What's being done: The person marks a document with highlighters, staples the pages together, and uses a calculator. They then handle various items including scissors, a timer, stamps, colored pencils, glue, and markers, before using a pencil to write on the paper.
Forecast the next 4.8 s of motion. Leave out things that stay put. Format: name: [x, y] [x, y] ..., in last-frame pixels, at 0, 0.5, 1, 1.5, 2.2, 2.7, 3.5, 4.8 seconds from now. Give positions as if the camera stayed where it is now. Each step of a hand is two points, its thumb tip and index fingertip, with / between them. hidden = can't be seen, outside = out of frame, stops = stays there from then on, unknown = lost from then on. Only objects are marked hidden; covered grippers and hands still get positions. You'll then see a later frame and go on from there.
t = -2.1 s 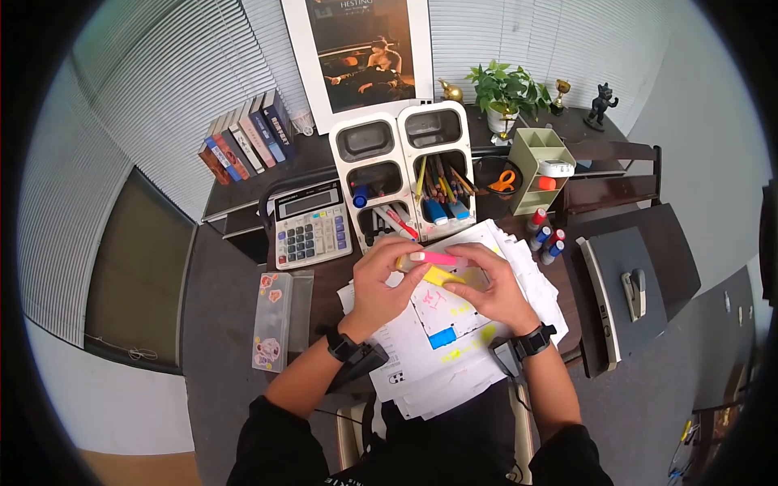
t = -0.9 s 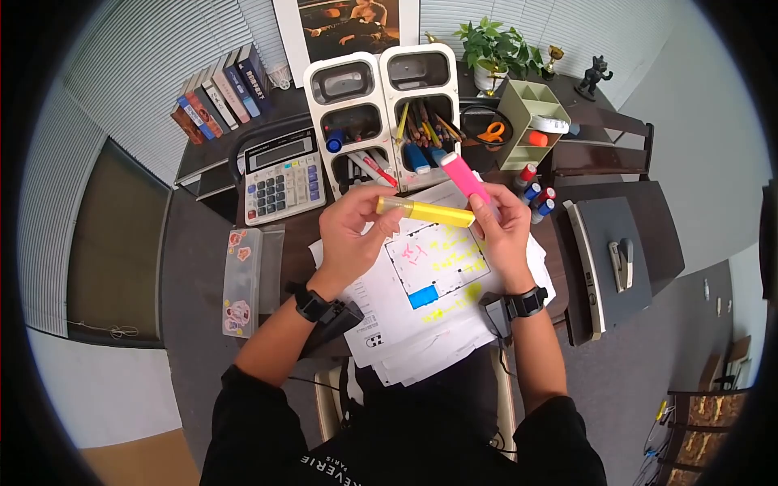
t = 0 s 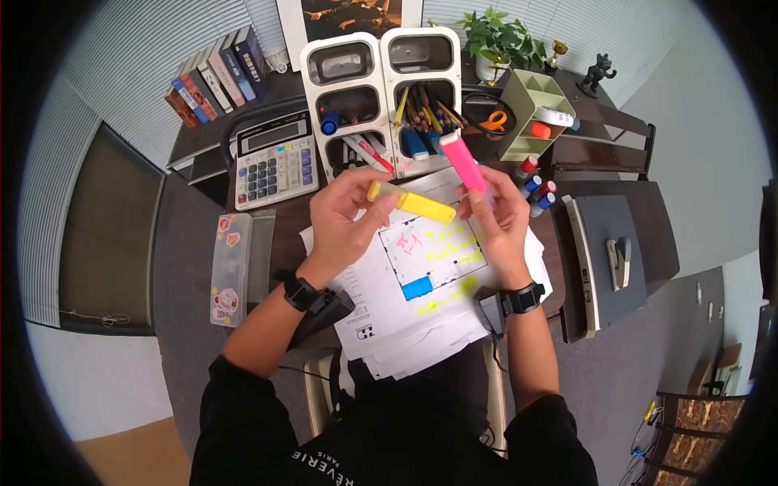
pink highlighter: [464, 164] [420, 207] [419, 211] [414, 197] [443, 193] [440, 185] [440, 184] [442, 205]
yellow highlighter: [413, 203] [414, 218] [392, 205] [416, 210] [435, 209] [438, 204] [458, 192] [456, 204]
left hand: [390, 199]/[387, 175] [405, 211]/[396, 188] [409, 216]/[405, 182] [399, 200]/[390, 172] [410, 209]/[409, 203] [401, 198]/[410, 186] [406, 212]/[411, 182] [400, 204]/[408, 188]
right hand: [470, 196]/[468, 173] [430, 228]/[424, 200] [435, 228]/[420, 207] [436, 220]/[434, 187] [466, 197]/[476, 162] [478, 187]/[482, 164] [480, 187]/[482, 158] [448, 212]/[444, 182]

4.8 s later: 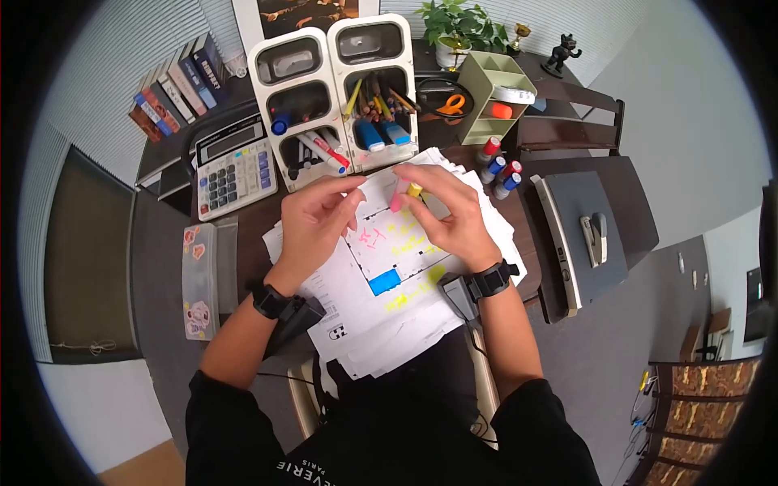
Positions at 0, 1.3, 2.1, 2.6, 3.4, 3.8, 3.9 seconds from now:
pink highlighter: [399, 194] [402, 196] [401, 195] [403, 181] [388, 176] [383, 169] [382, 168]
yellow highlighter: [413, 192] [415, 199] [409, 201] [424, 188] [408, 142] [392, 125] [392, 125]
left hand: [356, 198]/[364, 181] [391, 245]/[379, 223] [388, 239]/[374, 224] [375, 218]/[362, 212] [370, 208]/[358, 210] [367, 201]/[355, 206] [365, 199]/[352, 205]
right hand: [407, 202]/[399, 170] [400, 211]/[412, 149] [420, 184]/[412, 161] [433, 171]/[429, 162] [429, 168]/[435, 135] [411, 181]/[424, 132] [419, 174]/[431, 131]

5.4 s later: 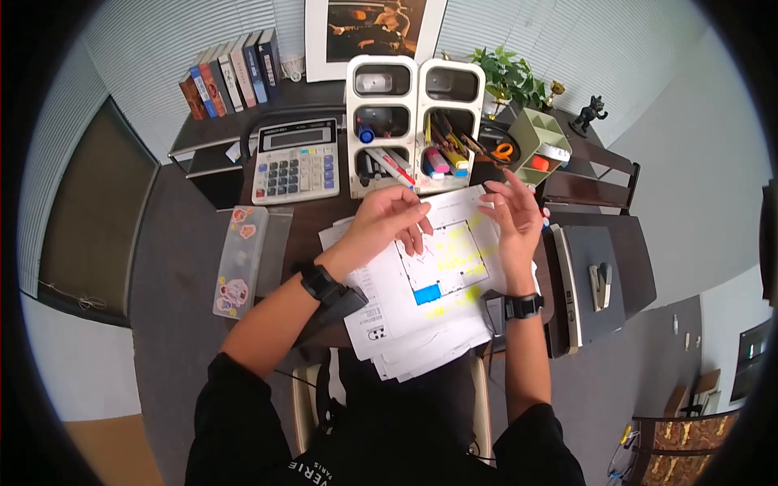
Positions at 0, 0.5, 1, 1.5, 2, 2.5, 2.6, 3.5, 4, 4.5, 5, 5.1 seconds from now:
bunch of colored pencils: [449, 132] [451, 137] [455, 143] [457, 142] [448, 145] [466, 146] [470, 149] [519, 147] [433, 207] [419, 198] [410, 187] [406, 185]
orange pencil: hidden hidden hidden hidden hidden hidden hidden [516, 162] [439, 209] [435, 199] [542, 142] [529, 140]
left hand: [424, 205]/[420, 214] [421, 206]/[420, 215] [429, 215]/[425, 223] [431, 215]/[427, 224] [433, 214]/[429, 225] [428, 212]/[427, 219] [428, 211]/[427, 218] [423, 207]/[429, 219] [446, 228]/[447, 242] [441, 218]/[439, 231] [433, 212]/[428, 224] [430, 208]/[427, 222]
right hand: [497, 195]/[505, 172] [451, 161]/[459, 126] [472, 161]/[473, 134] [459, 162]/[468, 124] [453, 162]/[460, 128] [468, 157]/[473, 135] [474, 157]/[480, 137] [569, 145]/[553, 132] [450, 186]/[457, 201] [459, 172]/[462, 176] [568, 142]/[569, 136] [549, 139]/[552, 133]

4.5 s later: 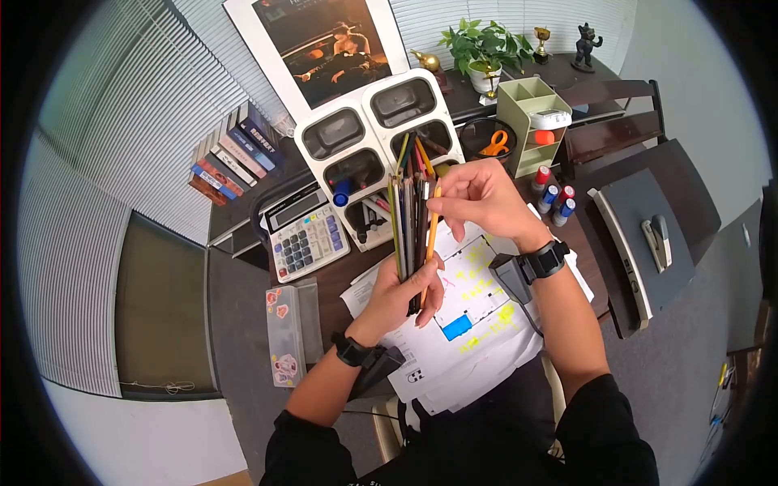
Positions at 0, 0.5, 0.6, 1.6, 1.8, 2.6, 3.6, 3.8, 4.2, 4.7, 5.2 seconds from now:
bunch of colored pencils: [410, 241] [396, 232] [392, 232] [394, 219] [390, 216] [393, 211] [387, 213] [386, 213] [462, 230] [442, 248] [496, 298]
orange pencil: [433, 231] [523, 120] [508, 124] [513, 141] stops
orange scissors: [494, 146] [494, 146] [494, 146] [494, 146] [494, 146] [494, 146] [482, 126] [484, 119] [518, 229] [516, 254] [516, 254]
left hand: [432, 260]/[439, 270] [424, 255]/[427, 266] [419, 252]/[424, 264] [402, 250]/[409, 260] [394, 246]/[402, 255] [390, 246]/[398, 255] [391, 246]/[399, 254] [393, 247]/[400, 255] [437, 271]/[427, 256] [446, 277]/[433, 264] [477, 341]/[476, 314]
right hand: [432, 205]/[439, 207] [547, 111]/[548, 103] [525, 117]/[526, 108] [483, 106]/[483, 102] [501, 127]/[501, 121] [497, 131]/[489, 126] [490, 105]/[492, 105] [503, 103]/[509, 101] [538, 249]/[541, 235] [502, 315]/[514, 287] [505, 299]/[509, 300]

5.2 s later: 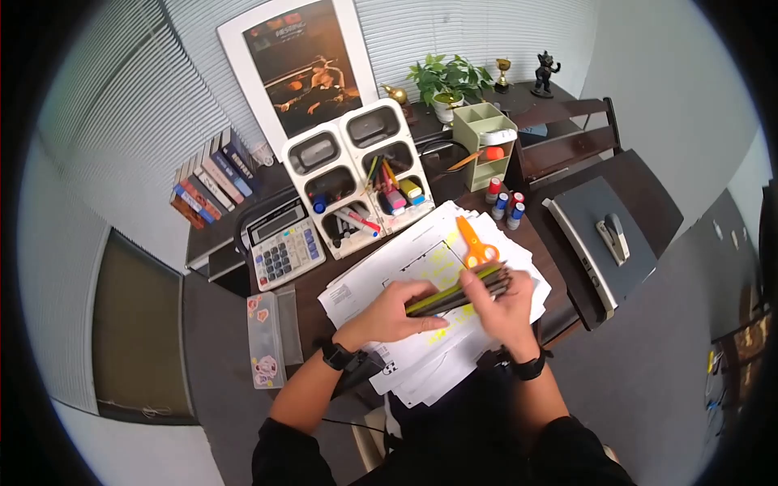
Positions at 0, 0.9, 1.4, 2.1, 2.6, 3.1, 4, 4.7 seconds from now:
bunch of colored pencils: [458, 292] [443, 158] stops
gray stapler: [613, 239] [613, 239] [613, 239] [613, 239] [613, 239] [613, 239] [595, 255] [435, 287]
left hand: [443, 323]/[440, 301] [405, 265]/[412, 251] [287, 258]/[283, 253] [259, 226]/[249, 232] [255, 226]/[256, 235] [360, 243]/[372, 234] [414, 271]/[417, 254] [430, 299]/[434, 262]
right hand: [461, 275]/[466, 279] [510, 195]/[516, 188] [447, 308]/[454, 314] [451, 311]/[457, 314] [453, 313]/[458, 316] [580, 272]/[577, 272] [602, 257]/[598, 243] [453, 300]/[455, 265]

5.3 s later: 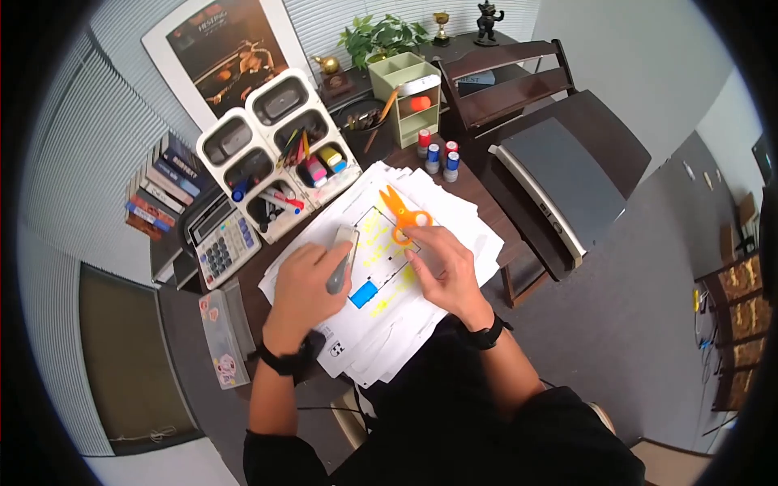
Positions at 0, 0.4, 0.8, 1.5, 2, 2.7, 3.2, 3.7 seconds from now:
gray stapler: [342, 260] [354, 274] [344, 273] [345, 265] [349, 265] [343, 267] [360, 268] [357, 275]
white digital timer: [418, 85] [418, 85] [423, 83] [426, 70] [423, 61] [419, 86] stops
left hand: [349, 274]/[353, 250] [333, 313]/[350, 253] [325, 282]/[355, 259] [331, 278]/[343, 249] [339, 282]/[351, 249] [324, 272]/[336, 251] [360, 276]/[344, 259] [361, 278]/[362, 268]
right hand: [409, 257]/[409, 233] [432, 241]/[431, 224] [437, 80]/[425, 59] [436, 46]/[427, 48] [430, 48]/[424, 43] [450, 64]/[437, 57] [382, 284]/[391, 234] [376, 285]/[384, 251]

